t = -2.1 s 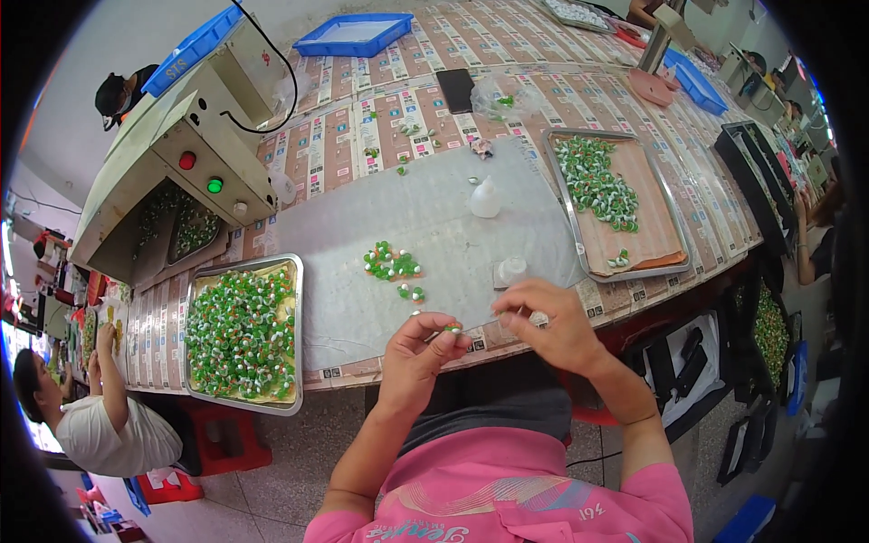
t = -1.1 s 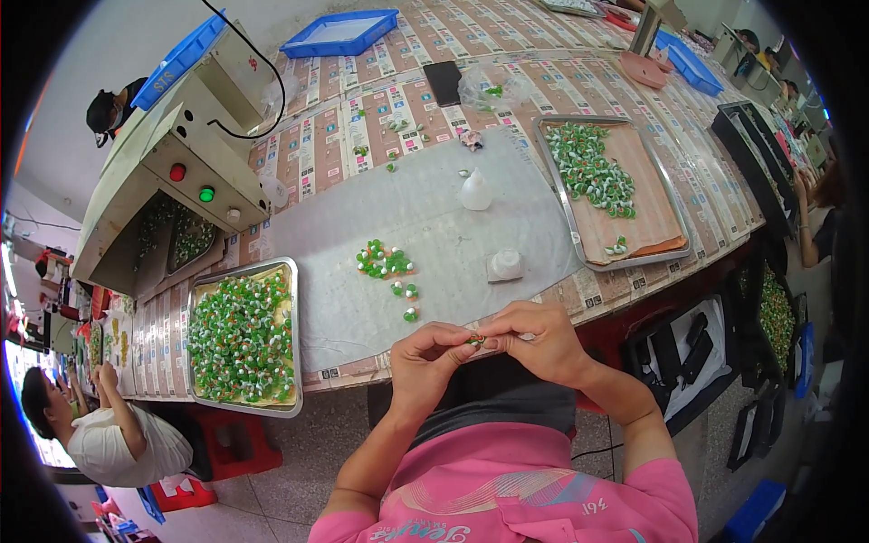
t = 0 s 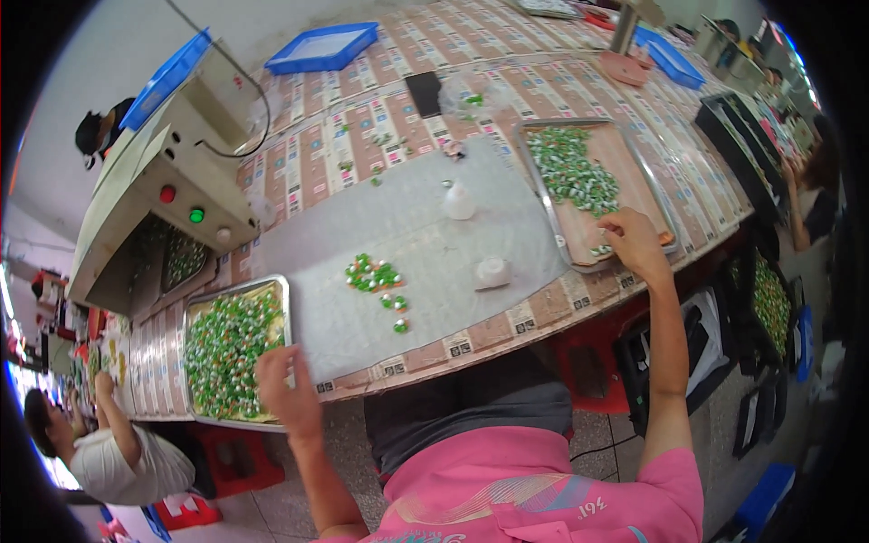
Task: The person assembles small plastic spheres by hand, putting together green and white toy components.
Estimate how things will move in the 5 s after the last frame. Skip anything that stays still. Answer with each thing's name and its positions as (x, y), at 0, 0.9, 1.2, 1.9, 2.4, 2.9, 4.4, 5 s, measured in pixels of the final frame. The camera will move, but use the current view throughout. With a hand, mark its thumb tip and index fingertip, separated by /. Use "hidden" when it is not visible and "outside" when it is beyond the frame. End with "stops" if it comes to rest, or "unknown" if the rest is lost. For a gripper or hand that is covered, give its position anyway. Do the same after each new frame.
green and white toy ball: (401, 324) (416, 347) (435, 341) (463, 345) (467, 353) (474, 353) hidden hidden
left hand: (301, 361)/(295, 351) (418, 354)/(417, 340) (439, 350)/(436, 333) (463, 352)/(460, 337) (464, 360)/(462, 348) (469, 359)/(467, 347) (362, 323)/(361, 308) (382, 318)/(379, 300)
right hand: (609, 236)/(605, 226) (506, 266)/(500, 256) (507, 281)/(496, 268) (485, 345)/(477, 333) (482, 353)/(477, 342) (488, 349)/(481, 344) (587, 238)/(585, 231) (513, 274)/(504, 261)

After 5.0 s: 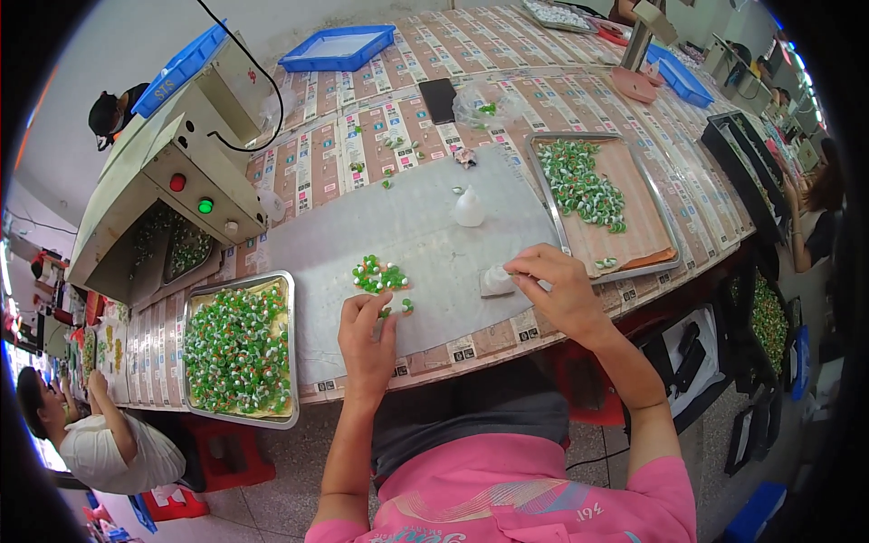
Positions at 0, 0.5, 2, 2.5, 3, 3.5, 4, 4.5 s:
green and white toy ball: (384, 311) (439, 334) (491, 340) hidden hidden hidden hidden hidden
green and white toy ball: (407, 305) (407, 305) (407, 305) (407, 305) (407, 305) (424, 324) (442, 345) (447, 342)
left hand: (390, 317)/(389, 299) (443, 341)/(441, 320) (482, 349)/(483, 336) (287, 349)/(283, 339) (287, 355)/(280, 344) (418, 311)/(417, 297) (442, 352)/(441, 336) (444, 351)/(443, 330)
right hand: (522, 279)/(515, 266) (517, 274)/(508, 261) (505, 337)/(499, 327) (602, 251)/(603, 243) (599, 256)/(598, 244) (550, 285)/(544, 269) (515, 272)/(506, 263) (512, 280)/(503, 271)

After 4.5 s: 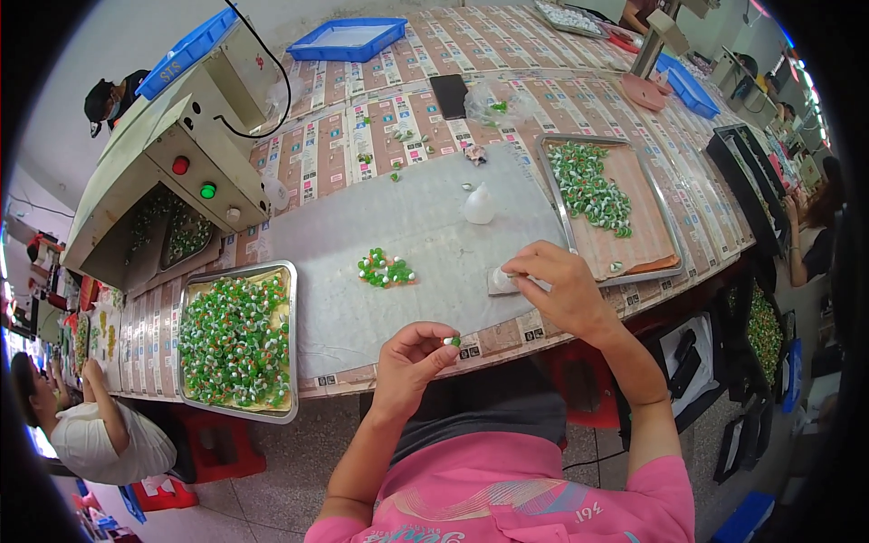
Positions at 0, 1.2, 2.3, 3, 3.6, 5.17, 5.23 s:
green and white toy ball: (452, 341) (477, 348) hidden hidden hidden hidden hidden
left hand: (451, 350)/(451, 329) (472, 357)/(471, 343) (244, 359)/(240, 347) (314, 344)/(309, 329) (385, 292)/(386, 270) (451, 347)/(448, 333) (455, 347)/(452, 333)
right hand: (522, 279)/(514, 270) (496, 350)/(489, 339) (630, 254)/(635, 249) (586, 235)/(582, 225) (564, 308)/(557, 287) (516, 293)/(509, 280) (513, 307)/(506, 294)

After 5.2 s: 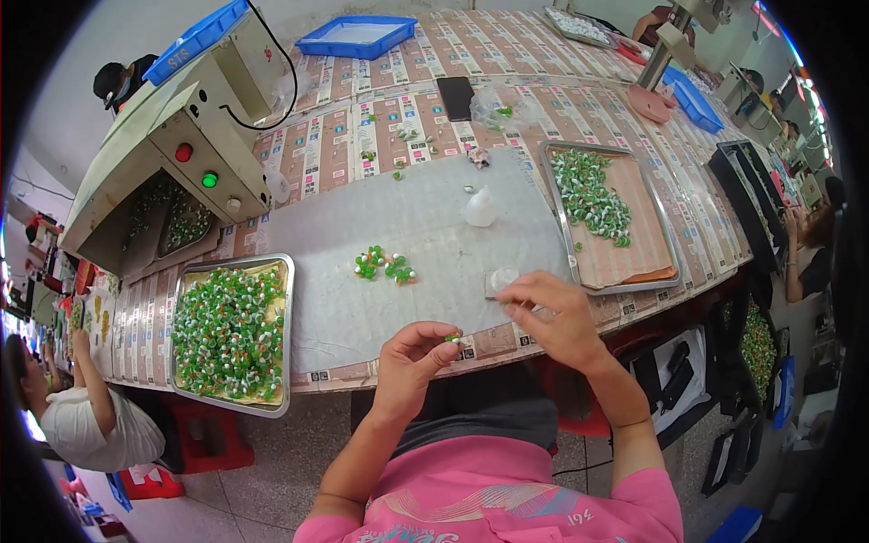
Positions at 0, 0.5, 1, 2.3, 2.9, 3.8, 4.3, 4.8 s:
green and white toy ball: (454, 339) (471, 343) (480, 345) hidden hidden hidden hidden hidden
green and white toy ball: hidden hidden hidden hidden (389, 295) (460, 337) (482, 343) (489, 346)
left hand: (452, 346)/(450, 332) (468, 348)/(465, 334) (470, 354)/(471, 342) (343, 292)/(345, 274) (385, 304)/(385, 289) (463, 345)/(458, 331) (477, 349)/(478, 334) (481, 354)/(483, 341)
right hand: (512, 308)/(506, 295) (491, 346)/(488, 333) (491, 347)/(485, 335) (589, 260)/(589, 248) (550, 280)/(545, 269) (514, 326)/(508, 311) (503, 348)/(498, 334) (504, 347)/(497, 337)

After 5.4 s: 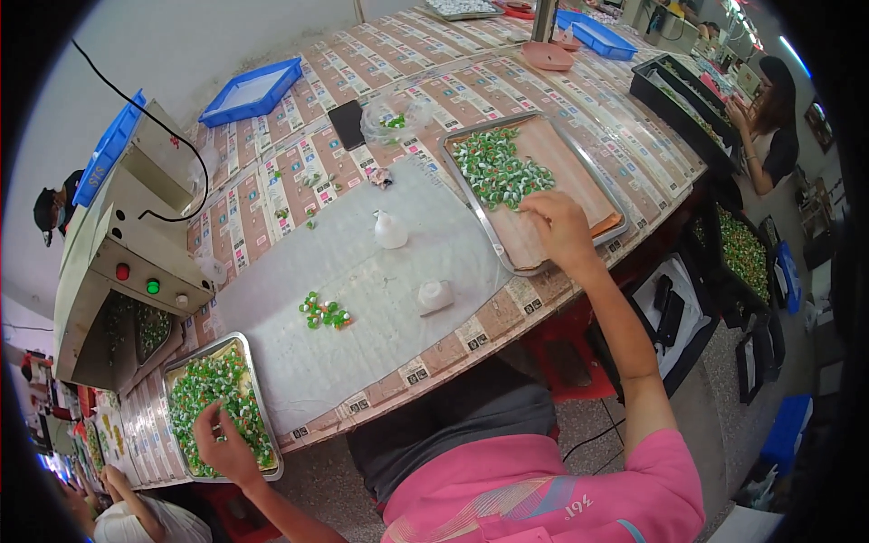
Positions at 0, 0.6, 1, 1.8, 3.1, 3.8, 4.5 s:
green and white toy ball: hidden hidden hidden (362, 386) (422, 378) hidden hidden
left hand: (226, 415)/(219, 406) (277, 380)/(270, 365) (310, 339)/(308, 325) (367, 392)/(359, 379) (419, 386)/(414, 378) (216, 422)/(210, 415) (307, 363)/(302, 347)
right hand: (527, 219)/(521, 208) (507, 249)/(496, 239) (479, 313)/(471, 299) (434, 311)/(421, 303) (439, 372)/(424, 368) (529, 212)/(520, 205) (514, 222)/(508, 212)

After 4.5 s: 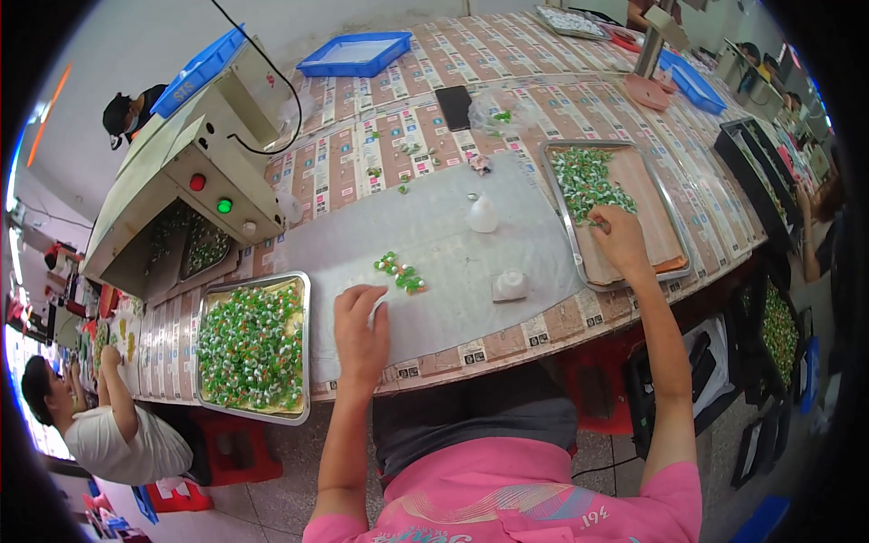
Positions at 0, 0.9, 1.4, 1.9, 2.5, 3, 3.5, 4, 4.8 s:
green and white toy ball: hidden hidden (455, 341) (481, 344) (496, 351) (405, 336) hidden hidden hidden
green and white toy ball: hidden (418, 290) (418, 290) (418, 290) (418, 290) (418, 290) (418, 290) (434, 307) (463, 336)
left hand: (382, 308)/(382, 291) (428, 334)/(426, 323) (453, 346)/(455, 333) (475, 348)/(478, 337) (490, 356)/(490, 345) (398, 346)/(397, 334) (265, 353)/(256, 344) (417, 302)/(423, 288) (465, 342)/(463, 329)
right hand: (597, 230)/(594, 220) (533, 278)/(525, 267) (524, 295)/(514, 285) (502, 345)/(497, 335) (506, 350)/(502, 340) (561, 284)/(556, 270) (594, 246)/(588, 235) (544, 286)/(536, 275) (516, 319)/(505, 306)

